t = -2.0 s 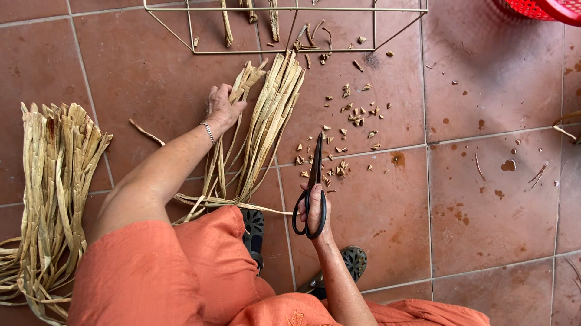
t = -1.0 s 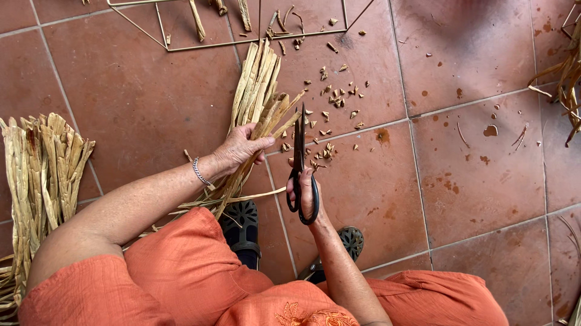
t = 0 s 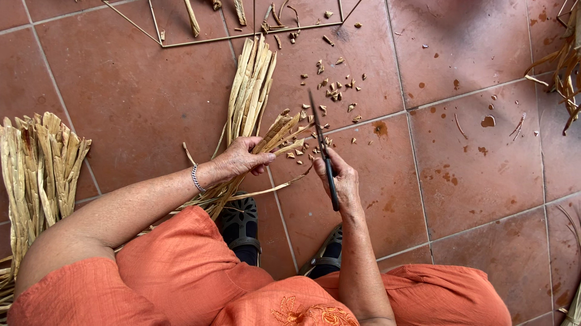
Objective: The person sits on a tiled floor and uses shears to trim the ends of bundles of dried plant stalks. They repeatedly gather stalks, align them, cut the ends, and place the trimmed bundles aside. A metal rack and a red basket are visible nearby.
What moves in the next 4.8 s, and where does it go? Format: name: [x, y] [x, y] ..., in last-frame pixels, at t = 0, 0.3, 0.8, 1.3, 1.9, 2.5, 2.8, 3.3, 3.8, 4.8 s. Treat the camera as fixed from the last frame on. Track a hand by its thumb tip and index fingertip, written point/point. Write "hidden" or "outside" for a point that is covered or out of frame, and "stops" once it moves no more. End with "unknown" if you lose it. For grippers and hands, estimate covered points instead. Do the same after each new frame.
black shears: [323, 151] [320, 152] [330, 148] [310, 150] [318, 147] [306, 154] [318, 150] [310, 152] [306, 149] [303, 150]
small bundle of dried stalks: [250, 161] [250, 164] [224, 129] [218, 112] [248, 154] [251, 153] [231, 138] [223, 116] [240, 125] [246, 147]
left hand: [273, 155]/[270, 155] [272, 154]/[270, 157] [244, 105]/[240, 100] [245, 89]/[239, 87] [273, 147]/[271, 142] [282, 141]/[278, 142] [249, 113]/[246, 114] [249, 98]/[238, 93] [250, 118]/[252, 104] [268, 139]/[268, 133]
right hand: [316, 160]/[324, 148] [308, 165]/[319, 147] [322, 158]/[326, 146] [315, 153]/[303, 160] [324, 152]/[310, 144] [307, 162]/[298, 162] [322, 156]/[306, 156] [315, 153]/[300, 153] [312, 152]/[300, 146] [307, 159]/[301, 144]

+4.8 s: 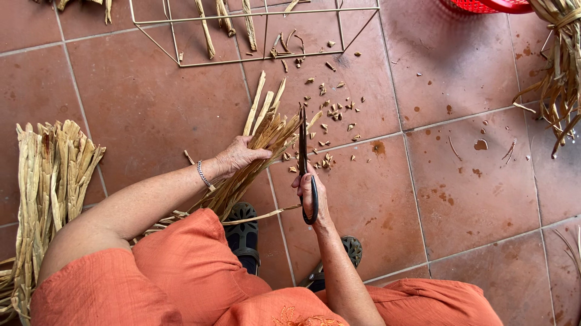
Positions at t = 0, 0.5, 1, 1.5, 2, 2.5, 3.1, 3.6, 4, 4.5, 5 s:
black shears: [304, 165] [309, 169] [311, 169] [318, 170] [301, 172] [320, 169] [325, 170] [328, 168] [330, 167] [309, 168] [304, 166]
small bundle of dried stalks: [250, 161] [251, 163] [246, 158] [246, 164] [246, 160] [248, 170] [264, 189] [253, 182] [237, 165] [221, 148] [240, 164]
left hand: [271, 154]/[271, 149] [270, 157]/[269, 151] [265, 148]/[262, 147] [266, 154]/[262, 154] [262, 148]/[258, 152] [272, 165]/[267, 167] [286, 188]/[289, 183] [275, 180]/[274, 176] [263, 159]/[258, 150] [243, 126]/[237, 119] [260, 155]/[260, 152]
right hand: [307, 173]/[302, 160] [309, 175]/[299, 175] [321, 171]/[302, 163] [322, 174]/[306, 175] [311, 176]/[294, 170] [316, 172]/[306, 169] [299, 179]/[308, 170] [314, 184]/[324, 169] [313, 179]/[323, 166] [300, 176]/[301, 171] [312, 168]/[299, 163]

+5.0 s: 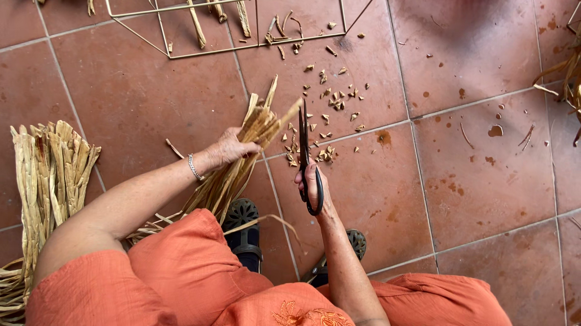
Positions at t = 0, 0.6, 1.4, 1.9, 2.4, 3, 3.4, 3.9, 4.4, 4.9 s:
black shears: [305, 158] [308, 160] [307, 163] [293, 163] [295, 163] [310, 162] [307, 164] stops
small bundle of dried stalks: [239, 158] [245, 167] [226, 150] [245, 163] [246, 165] [227, 149] [231, 146] [244, 153] [249, 169] [250, 168]
left hand: [259, 148]/[259, 145] [267, 161]/[266, 159] [245, 134]/[238, 129] [268, 152]/[264, 148] [271, 157]/[268, 152] [249, 135]/[244, 129] [262, 129]/[238, 118] [268, 143]/[264, 138] [272, 162]/[269, 158] [271, 159]/[268, 156]
right hand: [312, 162]/[300, 156] [307, 167]/[301, 169] [308, 165]/[297, 169] [297, 168]/[289, 161] [297, 168]/[294, 160] [310, 164]/[299, 167] [308, 165]/[297, 169] [311, 161]/[296, 162] [304, 166]/[299, 159] [309, 166]/[296, 170]

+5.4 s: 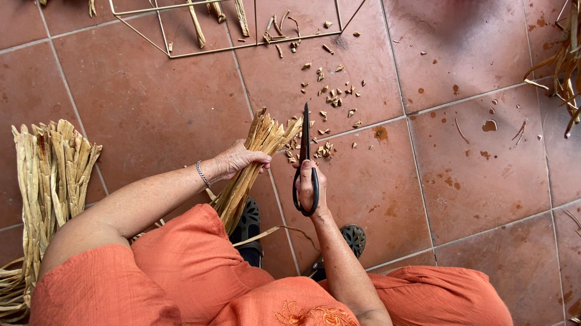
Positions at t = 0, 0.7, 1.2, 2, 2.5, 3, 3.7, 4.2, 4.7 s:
black shears: [305, 159] [309, 161] [309, 157] [319, 150] [319, 146] stops
small bundle of dried stalks: [248, 166] [249, 171] [246, 169] [226, 101] [266, 117] [200, 82] [58, 89] outside outside
single thin dried stalk: hidden hidden hidden hidden hidden hidden [313, 87] [219, 83] [262, 119]
left hand: [270, 157]/[266, 157] [269, 168]/[265, 162] [270, 167]/[267, 159] [232, 30]/[235, 36] [270, 9]/[276, 25] unknown
right hand: [306, 161]/[298, 166] [301, 172]/[314, 155] [295, 175]/[309, 150] [313, 168]/[323, 149] [259, 169]/[257, 101] [285, 144]/[277, 134] [301, 61]/[297, 95] [223, 85]/[223, 92] [236, 113]/[240, 118]

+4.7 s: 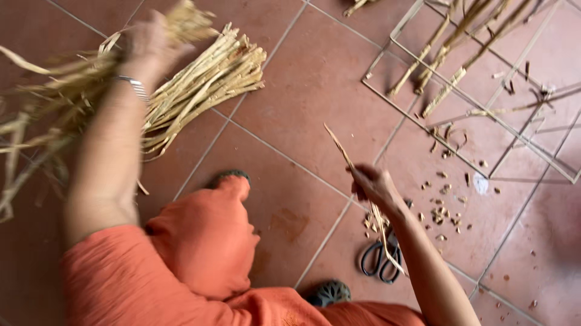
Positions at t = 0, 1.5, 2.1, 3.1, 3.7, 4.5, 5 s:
small bundle of dried stalks: [109, 63] [176, 91] [178, 77] [292, 135] [245, 85] [283, 100] [275, 123]
large bundle of dried stalks: [186, 91] [182, 95] [182, 79] [293, 135] [245, 86] [283, 100] [275, 124]
single thin dried stalk: [365, 190] [288, 132] [354, 139] [318, 158] [303, 143] [307, 127] [276, 99]
left hand: [205, 56]/[157, 11] [210, 97]/[187, 49] [203, 72]/[197, 56] [306, 146]/[322, 129] [301, 123]/[297, 119] [293, 124]/[321, 93] [271, 134]/[297, 111]
right hand: [353, 169]/[348, 171] [295, 133]/[297, 134] [335, 122]/[332, 118] [321, 124]/[322, 126] [317, 145]/[322, 145] [312, 140]/[305, 140] [272, 123]/[278, 113]

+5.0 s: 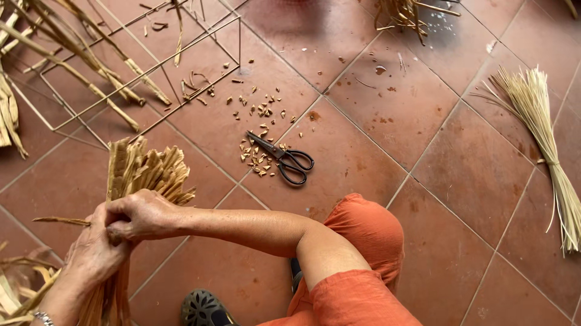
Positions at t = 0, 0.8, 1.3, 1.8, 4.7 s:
small bundle of dried stalks: [123, 226] [105, 204] [101, 196] [97, 188] [119, 192]
large bundle of dried stalks: [123, 226] [105, 204] [101, 196] [97, 188] [119, 192]
single thin dried stalk: [86, 223] [85, 205] hidden hidden hidden
left hand: [134, 232]/[114, 202] [83, 193]/[78, 184] unknown
right hand: [110, 229]/[103, 221] [91, 223]/[83, 196] unknown

